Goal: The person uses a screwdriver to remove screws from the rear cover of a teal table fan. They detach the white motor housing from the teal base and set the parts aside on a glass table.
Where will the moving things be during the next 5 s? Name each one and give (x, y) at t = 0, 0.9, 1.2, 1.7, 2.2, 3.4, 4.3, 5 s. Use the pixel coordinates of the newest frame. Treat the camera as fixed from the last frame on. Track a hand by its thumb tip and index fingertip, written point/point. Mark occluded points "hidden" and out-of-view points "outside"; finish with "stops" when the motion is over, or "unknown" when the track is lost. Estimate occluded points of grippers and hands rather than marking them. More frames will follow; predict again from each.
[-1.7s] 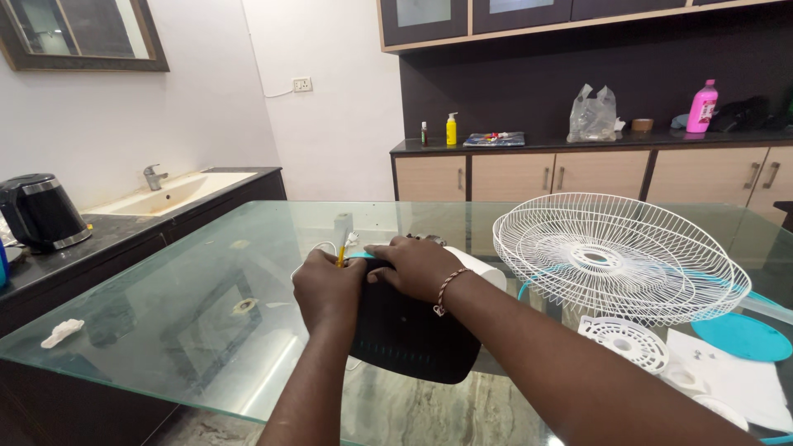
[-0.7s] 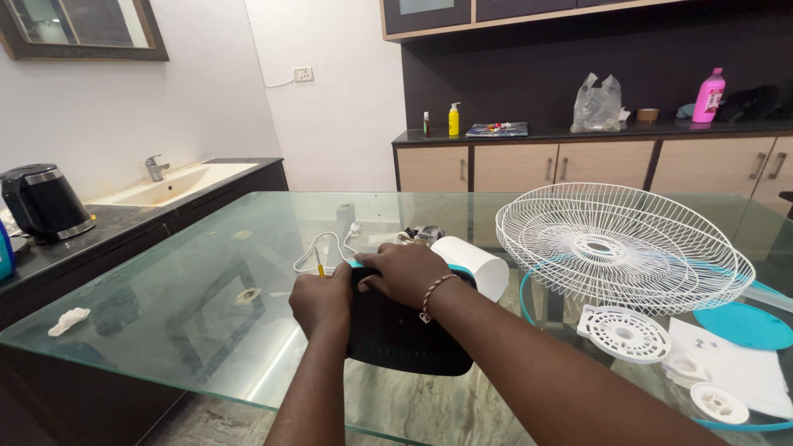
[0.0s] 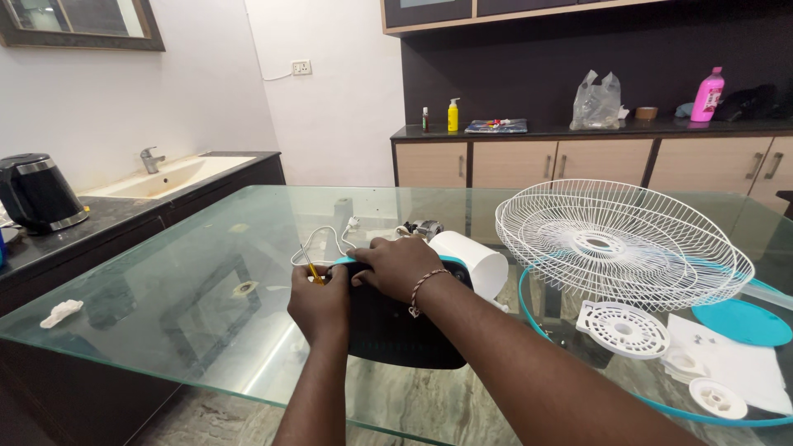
left hand: (338, 267)/(323, 275) (336, 262)/(334, 279) (335, 268)/(334, 273) (332, 265)/(338, 283) (328, 268)/(333, 278) (334, 259)/(345, 284) (335, 253)/(330, 271) (335, 260)/(330, 274)
right hand: (356, 281)/(351, 253) (355, 277)/(352, 250) (356, 277)/(353, 250) (356, 276)/(352, 250) (356, 277)/(352, 251) (376, 280)/(341, 253) stops

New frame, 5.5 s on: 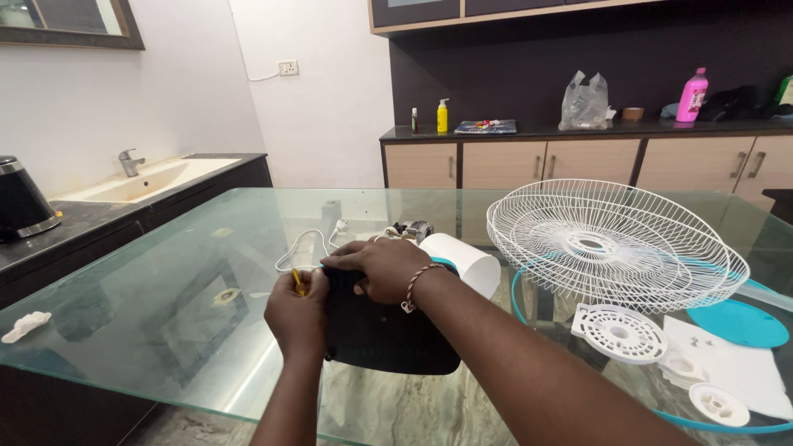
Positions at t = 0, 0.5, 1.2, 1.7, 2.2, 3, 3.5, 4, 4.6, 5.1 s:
yellow screwdriver: (299, 282) (307, 277) (311, 288) (325, 302) (354, 300) (470, 278) (504, 310) (517, 344) (521, 343) (470, 359)
teal fan base with black bottom cover: (390, 320) (389, 319) (392, 321) (384, 317) (391, 316) (409, 317) stops
left hand: (319, 271)/(314, 282) (326, 277)/(308, 274) (323, 275)/(322, 299) (344, 290)/(349, 298) (372, 295)/(377, 295) (497, 279)/(500, 279) (533, 308)/(528, 299) (544, 344)/(537, 338) (542, 348)/(542, 345) (475, 372)/(467, 340)
right hand: (361, 290)/(323, 263) (361, 290)/(324, 262) (363, 290)/(322, 263) (361, 283)/(321, 259) (376, 298)/(364, 291) (507, 275)/(498, 262) (530, 304)/(527, 284) (564, 337)/(562, 321) (567, 328)/(566, 317) (513, 348)/(520, 326)

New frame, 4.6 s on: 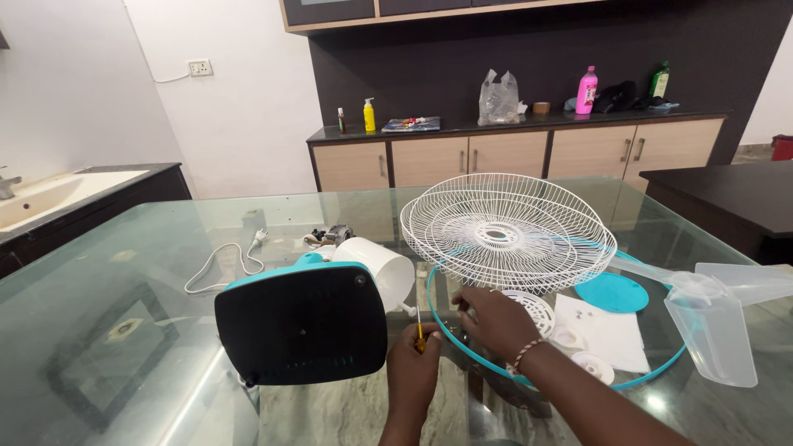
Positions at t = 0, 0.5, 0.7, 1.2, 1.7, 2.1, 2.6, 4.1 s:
yellow screwdriver: (420, 333) (367, 356) (230, 390) (238, 373) (225, 378) (212, 353) (247, 316) (297, 247)
teal fan base with black bottom cover: (301, 326) (301, 326) (301, 326) (286, 319) (285, 319) (296, 316) (290, 272) (333, 223)
left hand: (437, 335)/(440, 333) (372, 369)/(363, 339) (246, 387)/(236, 372) (238, 389)/(227, 382) (235, 391)/(217, 386) (228, 357)/(245, 364) (239, 308)/(264, 297) (291, 239)/(306, 231)
right hand: (460, 314)/(460, 303) (409, 340)/(416, 318) (397, 355)/(402, 325) (349, 328)/(362, 319) (349, 327)/(373, 322) (368, 321)/(376, 306) (376, 258)/(386, 260) (316, 281)/(301, 243)

